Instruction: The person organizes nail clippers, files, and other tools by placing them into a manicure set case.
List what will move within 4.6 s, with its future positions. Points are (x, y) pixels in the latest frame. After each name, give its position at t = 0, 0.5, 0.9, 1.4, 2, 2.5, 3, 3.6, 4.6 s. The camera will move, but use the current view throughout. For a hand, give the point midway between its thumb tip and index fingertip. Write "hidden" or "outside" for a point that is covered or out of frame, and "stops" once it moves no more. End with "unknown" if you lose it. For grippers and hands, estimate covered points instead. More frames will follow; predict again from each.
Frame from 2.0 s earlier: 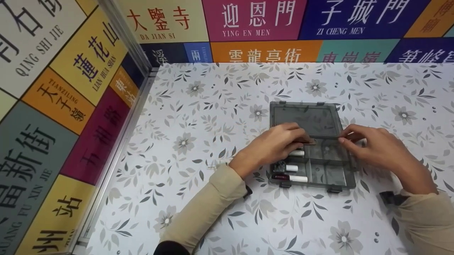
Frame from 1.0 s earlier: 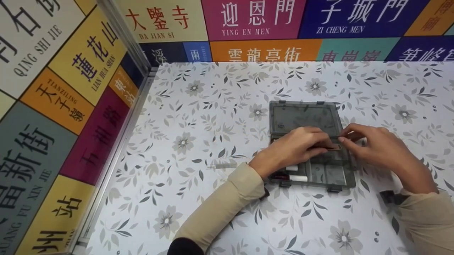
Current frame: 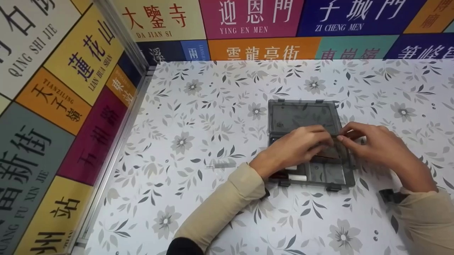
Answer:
left hand: (332, 143) (314, 138) (296, 138) (282, 143) (266, 149) (253, 151) (238, 157) (228, 163) (230, 161)

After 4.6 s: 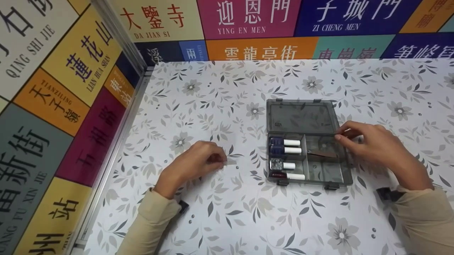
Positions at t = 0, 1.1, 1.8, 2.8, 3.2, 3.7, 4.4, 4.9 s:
clear glass nail file: (227, 163) (258, 158) (286, 160) (302, 160) (312, 161) (325, 162) hidden hidden
left hand: (229, 161) (260, 156) (284, 158) (298, 156) (306, 157) (321, 158) (332, 159) (328, 159)

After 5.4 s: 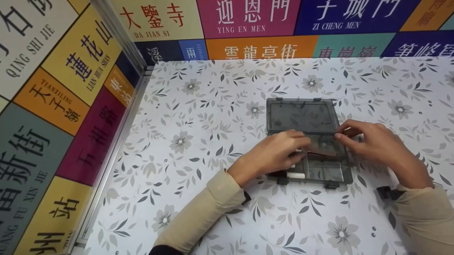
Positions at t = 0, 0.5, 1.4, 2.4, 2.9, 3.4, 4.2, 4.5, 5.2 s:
small clear nail tip: hidden hidden hidden hidden hidden hidden (237, 165) (244, 161) (271, 163)
left hand: (311, 149) (293, 147) (264, 150) (235, 161) (229, 169) (231, 168) (242, 159) (248, 157) (276, 158)

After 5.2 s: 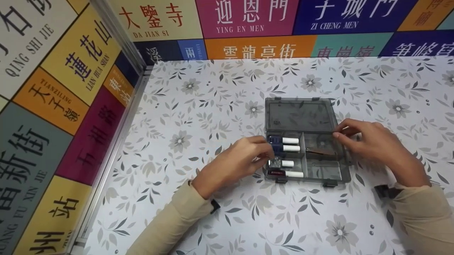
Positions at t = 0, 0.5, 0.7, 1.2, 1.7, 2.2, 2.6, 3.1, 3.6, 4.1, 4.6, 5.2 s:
small clear nail tip: hidden (215, 172) (215, 172) (215, 172) (215, 172) hidden hidden hidden hidden (219, 173) (225, 170) (285, 159)
left hand: (275, 157) (300, 160) (308, 163) (316, 165) (314, 164) (290, 159) (271, 156) (248, 154) (228, 163) (224, 169) (228, 164) (289, 155)

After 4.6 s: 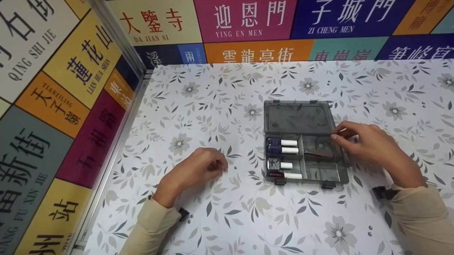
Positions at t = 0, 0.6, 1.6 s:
small clear nail tip: (224, 172) (283, 160) hidden
left hand: (228, 167) (288, 157) (316, 166)

